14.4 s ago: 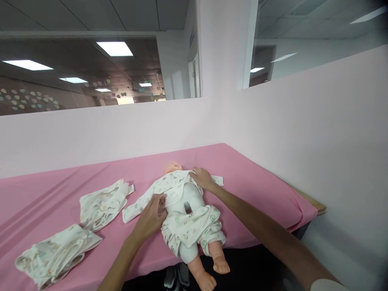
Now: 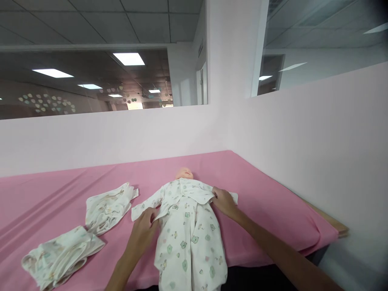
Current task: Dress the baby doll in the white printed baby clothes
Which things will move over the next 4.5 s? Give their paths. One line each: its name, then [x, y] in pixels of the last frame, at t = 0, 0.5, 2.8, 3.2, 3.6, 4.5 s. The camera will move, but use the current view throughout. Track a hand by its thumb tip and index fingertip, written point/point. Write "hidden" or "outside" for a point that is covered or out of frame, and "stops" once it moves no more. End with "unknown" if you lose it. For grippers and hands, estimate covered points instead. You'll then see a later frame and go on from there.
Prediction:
white printed baby jacket: [185, 192] [185, 190] [180, 205] [185, 206] stops
left hand: [156, 217]/[153, 222] [170, 202]/[168, 209] [161, 203]/[164, 210] [179, 183]/[180, 181] [180, 185]/[182, 186] [178, 184]/[179, 185]

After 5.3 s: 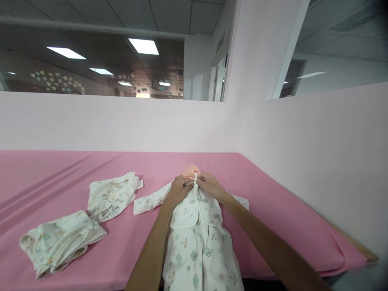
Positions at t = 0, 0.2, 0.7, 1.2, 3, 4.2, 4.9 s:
white printed baby jacket: [195, 205] [195, 204] [193, 204] [193, 205] [192, 192] [171, 204] [172, 204]
left hand: [194, 183]/[196, 183] [191, 180]/[194, 179] [191, 182]/[193, 182] [192, 184]/[194, 180] [147, 190]/[148, 187] [149, 193]/[149, 197] [148, 193]/[148, 199]
right hand: [199, 182]/[200, 185] [202, 181]/[202, 184] [204, 198]/[206, 197] [201, 193]/[203, 198] unknown

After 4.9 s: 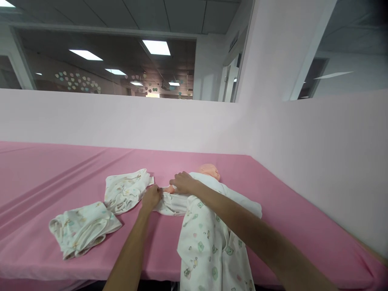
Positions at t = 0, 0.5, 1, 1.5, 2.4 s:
baby doll: [209, 205] [202, 199] [207, 199] [210, 202] [202, 197]
white printed baby jacket: [182, 201] [204, 197] [229, 193] [232, 198] [240, 205]
right hand: [172, 192]/[173, 186] [164, 187]/[164, 183] [246, 186]/[244, 189] [259, 196]/[257, 200] [245, 189]/[245, 192]

